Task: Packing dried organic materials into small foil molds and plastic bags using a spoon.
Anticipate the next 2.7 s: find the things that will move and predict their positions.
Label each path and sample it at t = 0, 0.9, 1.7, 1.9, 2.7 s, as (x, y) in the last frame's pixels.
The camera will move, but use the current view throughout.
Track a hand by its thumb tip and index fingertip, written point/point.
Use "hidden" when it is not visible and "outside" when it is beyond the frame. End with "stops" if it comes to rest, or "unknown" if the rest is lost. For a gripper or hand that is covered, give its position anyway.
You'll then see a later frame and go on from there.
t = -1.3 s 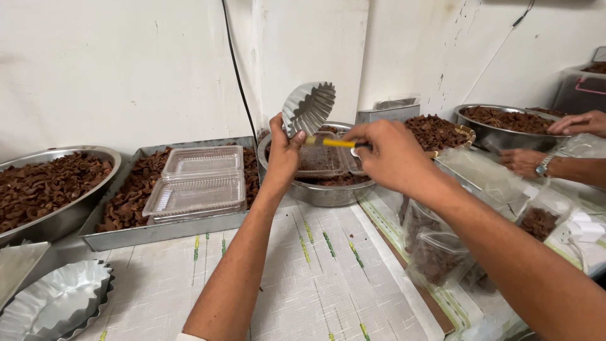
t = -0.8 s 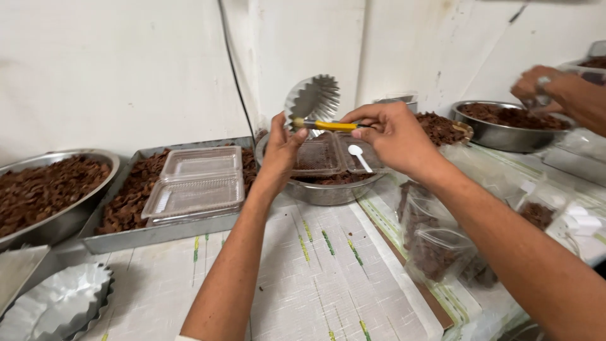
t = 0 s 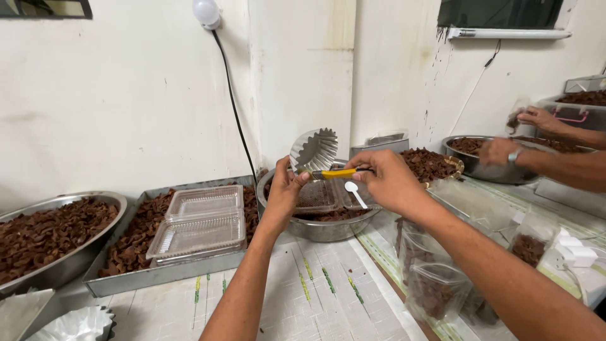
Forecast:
fluted silver foil mold: (313, 152) (241, 136) (316, 150) (321, 152) (291, 158)
yellow-handled brush: (337, 172) (333, 149) (334, 171) (347, 162) (419, 217)
left hand: (307, 169)/(299, 156) (243, 151)/(233, 153) (304, 160)/(296, 155) (311, 164)/(304, 151) (286, 163)/(281, 169)
right hand: (358, 176)/(347, 172) (361, 163)/(345, 153) (353, 178)/(342, 169) (368, 177)/(355, 168) (452, 246)/(448, 220)

